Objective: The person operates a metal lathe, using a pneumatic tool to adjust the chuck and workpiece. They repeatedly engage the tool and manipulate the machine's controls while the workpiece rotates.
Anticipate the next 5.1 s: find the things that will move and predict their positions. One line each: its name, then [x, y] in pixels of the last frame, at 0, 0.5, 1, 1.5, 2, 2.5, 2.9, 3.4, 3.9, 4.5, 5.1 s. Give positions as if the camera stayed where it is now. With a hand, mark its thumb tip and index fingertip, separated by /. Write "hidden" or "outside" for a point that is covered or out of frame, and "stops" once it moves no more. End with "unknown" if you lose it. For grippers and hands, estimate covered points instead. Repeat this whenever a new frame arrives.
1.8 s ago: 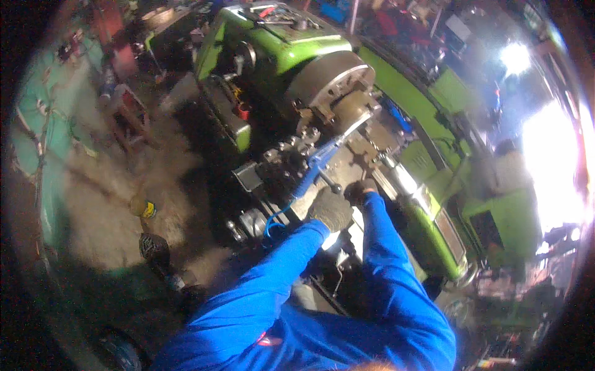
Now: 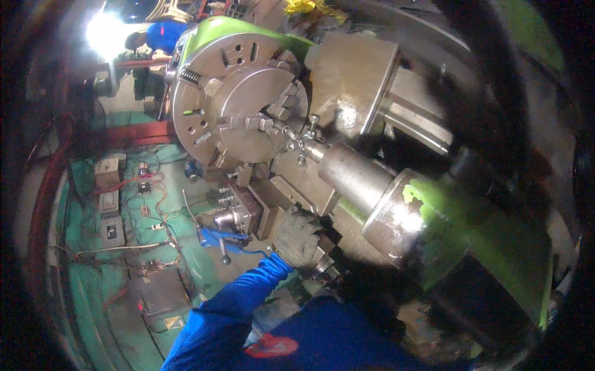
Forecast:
small metal wrench: hidden hidden hidden hidden [419, 316] [304, 245] [353, 102] hidden hidden hidden [331, 126]
left hand: [319, 241]/[322, 226] [318, 242]/[322, 228] [324, 242]/[325, 228] [322, 228]/[321, 224] [326, 244]/[326, 226] [326, 245]/[326, 226] [313, 251]/[314, 229] [315, 246]/[316, 229] [334, 230]/[334, 211] [326, 235]/[330, 224] [313, 246]/[314, 234]

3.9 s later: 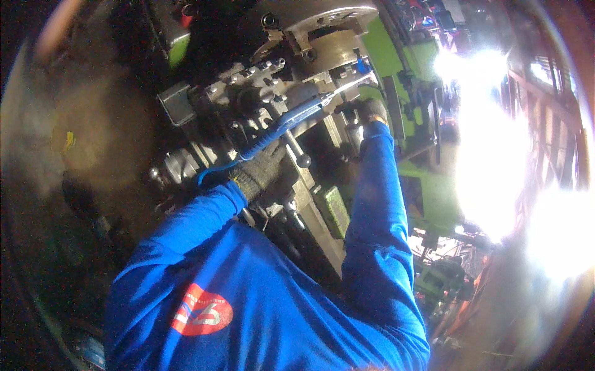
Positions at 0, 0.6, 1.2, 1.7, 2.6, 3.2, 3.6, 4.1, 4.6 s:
small metal wrench: hidden hidden [358, 110] [370, 109] [380, 93] [379, 144] [373, 139] [381, 147] [351, 127]
left hand: [277, 165]/[284, 149] [280, 167]/[284, 159] [280, 174]/[281, 162] [277, 171]/[279, 160] [262, 162]/[266, 149] [344, 98]/[345, 90] [350, 97]/[338, 86] [339, 132]/[330, 116] [279, 167]/[275, 153]
right hand: [343, 107]/[352, 105] [349, 123]/[343, 110] [361, 104]/[368, 102] [358, 111]/[372, 102] [379, 100]/[378, 100] [377, 151]/[377, 152] [373, 146]/[373, 147] [381, 153]/[380, 154] [347, 145]/[349, 132]

